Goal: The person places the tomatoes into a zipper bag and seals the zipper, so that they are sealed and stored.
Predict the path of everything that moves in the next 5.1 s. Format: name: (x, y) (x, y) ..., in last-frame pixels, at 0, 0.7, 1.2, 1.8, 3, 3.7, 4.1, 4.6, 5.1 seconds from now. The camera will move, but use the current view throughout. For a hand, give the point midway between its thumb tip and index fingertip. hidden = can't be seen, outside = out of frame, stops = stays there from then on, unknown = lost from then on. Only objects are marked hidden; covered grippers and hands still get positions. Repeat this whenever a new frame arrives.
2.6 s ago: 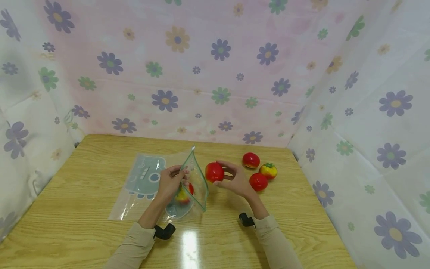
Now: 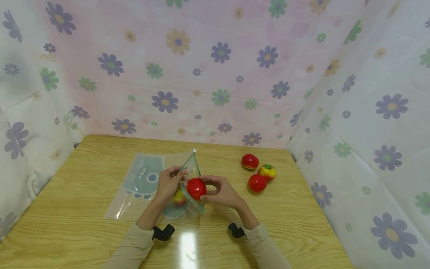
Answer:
yellow-red tomato with green stem: (180, 195) (180, 194) (179, 193) (175, 191) (165, 186) stops
red tomato: (196, 189) (196, 188) (195, 188) (191, 186) (184, 190) (183, 197) stops
right hand: (203, 188) (202, 188) (199, 187) (195, 187) (192, 188) (206, 181) (217, 177) (234, 172) (251, 172)

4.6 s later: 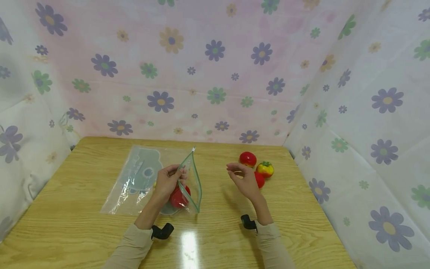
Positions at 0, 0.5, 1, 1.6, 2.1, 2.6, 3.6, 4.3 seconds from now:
red tomato: (256, 180) (256, 180) (255, 180) (254, 181) (254, 181) (252, 181) (246, 184) (238, 184)
right hand: (231, 170) (248, 170) (259, 178) (259, 179) (260, 179) (258, 179) (252, 182) (244, 182)

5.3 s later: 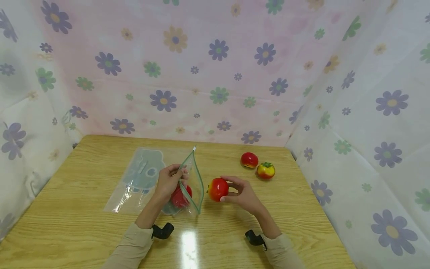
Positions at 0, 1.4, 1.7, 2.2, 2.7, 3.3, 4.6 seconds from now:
yellow-red tomato with green stem: hidden hidden hidden (163, 185) (161, 184) (158, 183) (152, 179)
red tomato: (181, 196) (180, 198) (179, 198) (176, 197) (175, 196) (173, 196) (164, 192)
red tomato: (218, 190) (198, 193) (196, 192) (194, 191) (194, 190) (192, 190) (185, 189)
right hand: (224, 188) (204, 191) (201, 190) (200, 190) (199, 189) (197, 190) (192, 186)

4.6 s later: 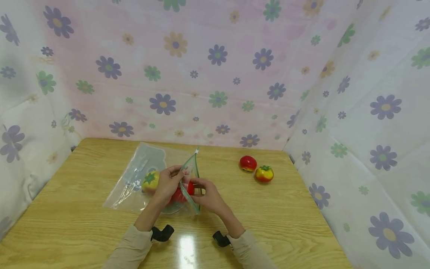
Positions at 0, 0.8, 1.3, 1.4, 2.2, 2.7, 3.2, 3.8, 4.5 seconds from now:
red tomato: (184, 191) (178, 200) stops
right hand: (192, 188) (192, 189) (207, 182) (208, 182) (231, 175) (254, 169) (271, 168) (273, 172) (271, 173)

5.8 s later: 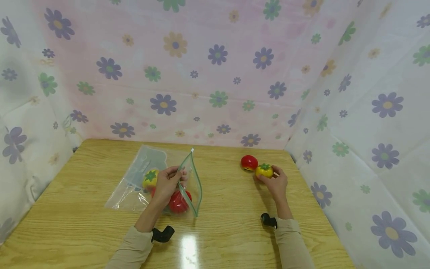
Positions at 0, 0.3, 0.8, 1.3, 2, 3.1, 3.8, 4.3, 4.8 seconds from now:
yellow-red tomato with green stem: (264, 172) (265, 168) (256, 168) (245, 171) (222, 187) (197, 196) (193, 194) stops
right hand: (269, 170) (271, 168) (262, 169) (251, 172) (228, 188) (202, 195) (198, 194) stops

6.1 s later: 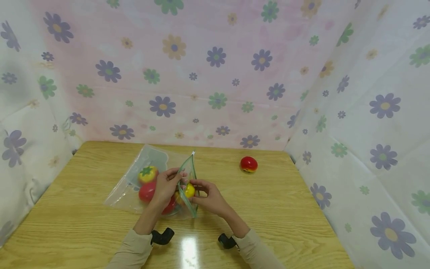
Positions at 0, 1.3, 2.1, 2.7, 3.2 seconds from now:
red tomato: (149, 193) (141, 193) (137, 193) stops
red tomato: (166, 203) (157, 200) stops
right hand: (193, 190) (188, 186) (190, 186) (220, 175) (245, 169)

